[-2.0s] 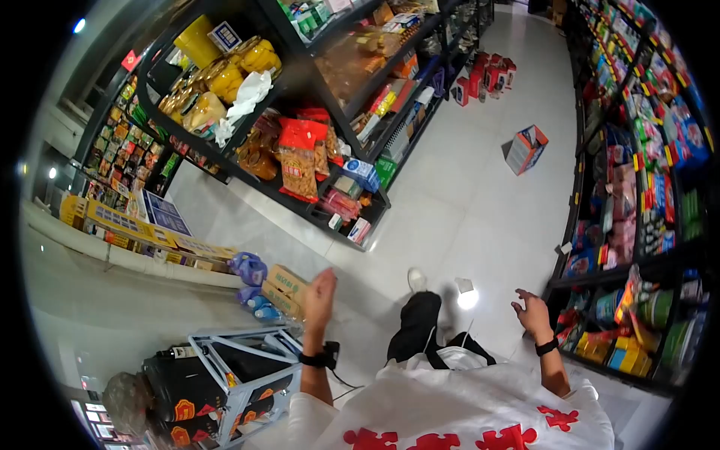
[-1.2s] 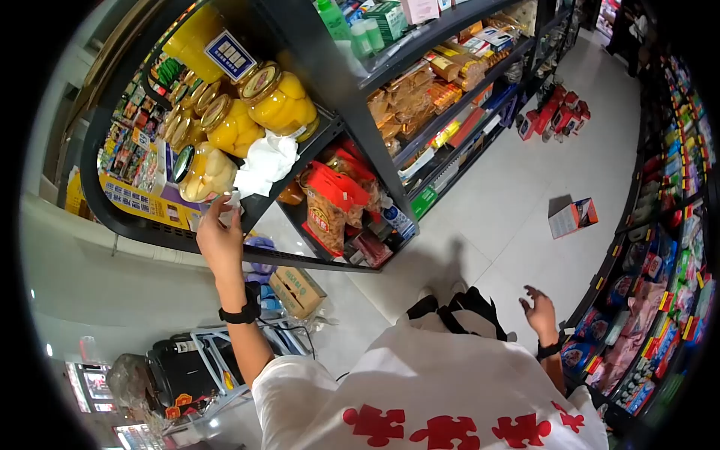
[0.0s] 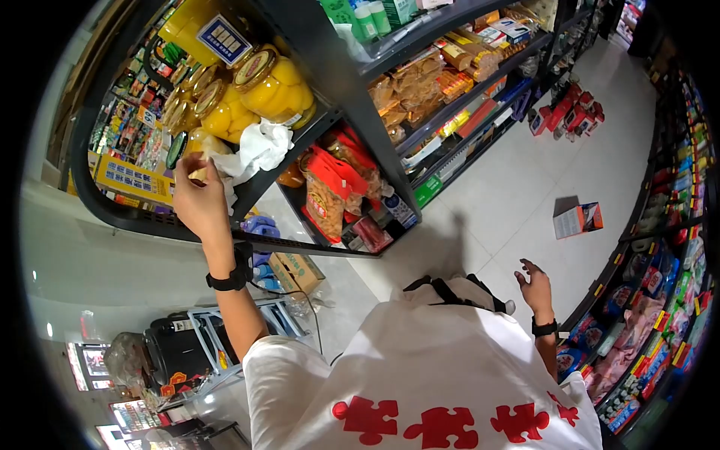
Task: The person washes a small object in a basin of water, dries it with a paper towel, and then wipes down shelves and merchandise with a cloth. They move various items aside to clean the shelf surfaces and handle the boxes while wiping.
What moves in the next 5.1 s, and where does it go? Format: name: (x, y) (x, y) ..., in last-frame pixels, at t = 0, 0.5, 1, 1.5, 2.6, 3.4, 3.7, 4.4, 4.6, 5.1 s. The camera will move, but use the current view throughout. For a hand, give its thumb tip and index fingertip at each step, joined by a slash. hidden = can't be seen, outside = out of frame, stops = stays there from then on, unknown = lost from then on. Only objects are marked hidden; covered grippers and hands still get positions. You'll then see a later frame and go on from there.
white paper towel: (233, 165) (225, 163) (343, 218) (448, 220) (465, 216) (453, 227) (459, 232) (470, 233) (488, 235) (597, 431)
left hand: (211, 160)/(204, 155) (198, 148)/(193, 151) (328, 202)/(330, 203) (416, 220)/(418, 209) (447, 218)/(443, 192) (453, 223)/(453, 192) (451, 223)/(455, 199) (436, 224)/(444, 219) (414, 212)/(422, 212) (380, 222)/(391, 223)
right hand: (519, 271)/(524, 258) (516, 277)/(521, 263) (482, 271)/(487, 237) (455, 236)/(469, 193) (484, 230)/(488, 205) (461, 252)/(473, 216) (475, 243)/(476, 226) (505, 222)/(490, 222) (527, 228)/(514, 227) (611, 360)/(627, 356)

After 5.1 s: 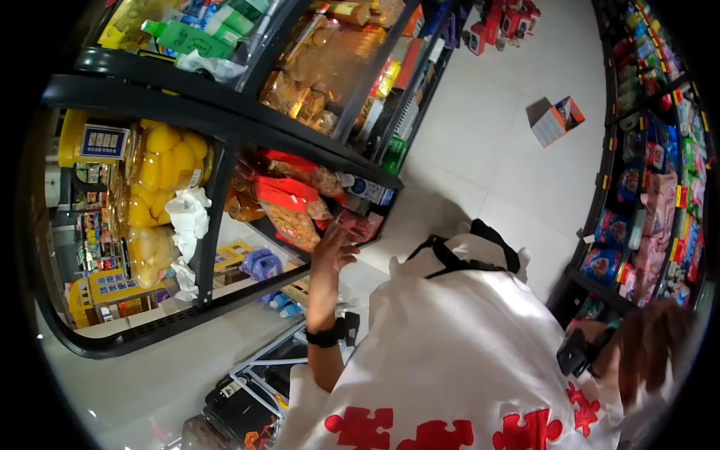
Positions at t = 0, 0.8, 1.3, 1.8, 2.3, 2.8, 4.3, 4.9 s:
left hand: (336, 232)/(350, 224) (359, 220)/(371, 216) (365, 218)/(378, 212) (367, 219)/(378, 209) (378, 219)/(388, 218) (379, 222)/(390, 218) (372, 215)/(381, 213) (373, 219)/(382, 217)
right hand: (657, 320)/(676, 308) (578, 420)/(558, 413) (585, 440)/(561, 447) (589, 441)/outside (620, 439)/outside outside unknown

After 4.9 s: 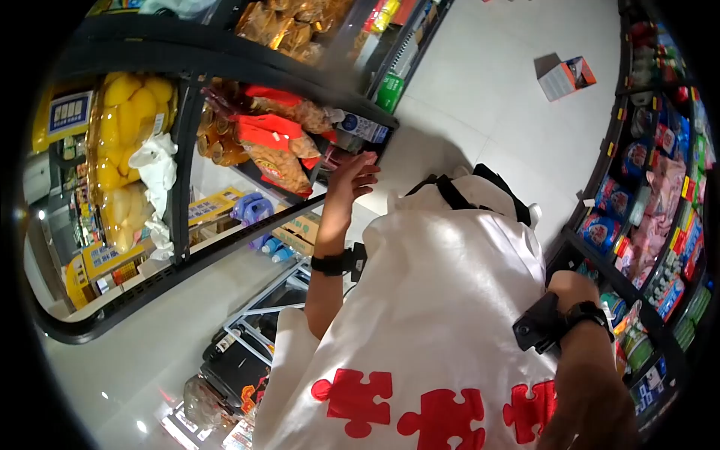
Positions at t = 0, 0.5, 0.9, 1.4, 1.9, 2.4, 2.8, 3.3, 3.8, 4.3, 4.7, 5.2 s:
white paper towel: hidden hidden (612, 423) (453, 157) (452, 136) (491, 330) hidden hidden hidden hidden hidden hidden
left hand: (361, 155)/(372, 154) (362, 157)/(374, 155) (360, 155)/(371, 151) (423, 146)/(435, 122) (433, 135)/(437, 113) (367, 138)/(382, 135) (375, 152)/(387, 145) (376, 147)/(388, 143) (391, 138)/(405, 137) (397, 147)/(408, 146) (393, 148)/(406, 143) (383, 148)/(397, 145)
right hand: (614, 445)/outside (629, 432)/outside (638, 387)/(586, 406) (499, 161)/(473, 133) (466, 161)/(453, 135) (480, 320)/(486, 343) unknown

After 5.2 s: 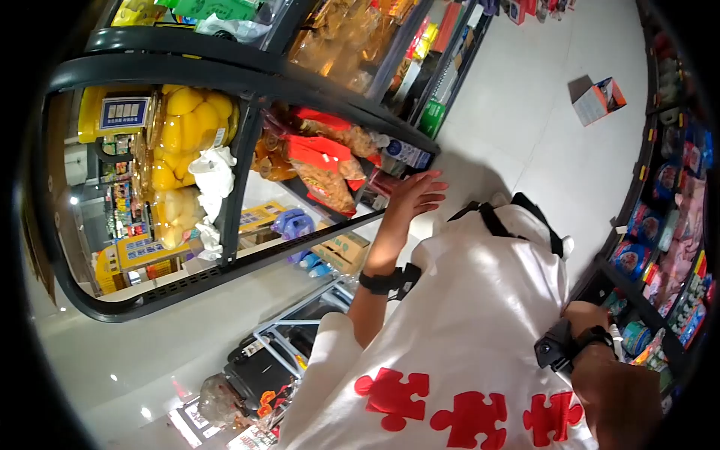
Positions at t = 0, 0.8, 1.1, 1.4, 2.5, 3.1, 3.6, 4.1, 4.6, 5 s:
white paper towel: hidden hidden (427, 228) (424, 202) (202, 207) (204, 206) (204, 199) (209, 180) hidden hidden
left hand: (426, 176)/(438, 173) (412, 183)/(421, 178) (382, 219)/(402, 179) (411, 214)/(422, 189) (201, 202)/(190, 212) (211, 206)/(204, 204) (222, 202)/(209, 202) (253, 185)/(240, 176) (451, 59)/(449, 46) outside

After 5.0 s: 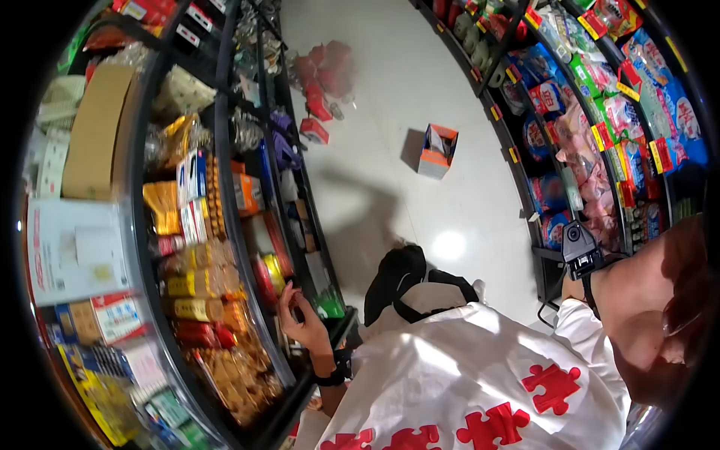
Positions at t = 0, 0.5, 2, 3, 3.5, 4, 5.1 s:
left hand: (296, 292)/(290, 280) (279, 149)/(277, 141) outside outside outside/(276, 2) (299, 2)/(288, 10) (303, 9)/(302, 14)
right hand: (656, 381)/(676, 329) (600, 7)/outside outside outside outside outside outside

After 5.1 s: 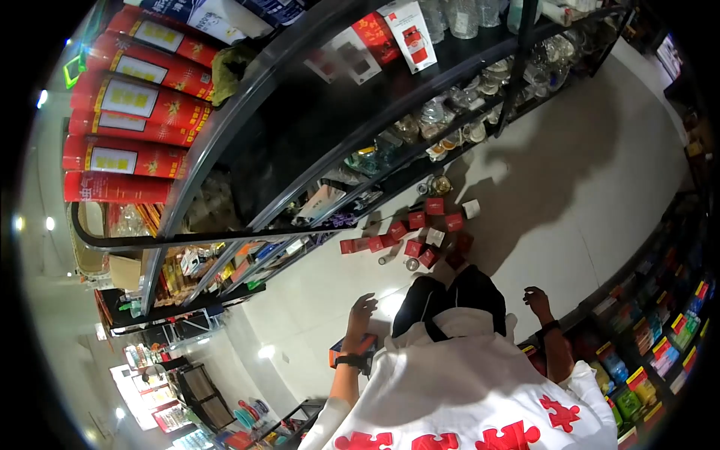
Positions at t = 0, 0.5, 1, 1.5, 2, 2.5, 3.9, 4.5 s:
olive green cloth: (229, 70) (229, 70) (229, 70) (229, 70) (222, 77) (103, 36) (385, 349) (440, 307)
left hand: (369, 301)/(372, 292) (384, 308)/(378, 299) (392, 324)/(389, 308) (382, 311)/(376, 300) (367, 343)/(360, 337) (356, 337)/(349, 330) (398, 321)/(397, 303) (407, 328)/(424, 302)
right hand: (526, 292)/(523, 288) (525, 292)/(523, 289) (523, 291)/(521, 289) (461, 249)/(460, 242) (202, 81)/(219, 52) unknown

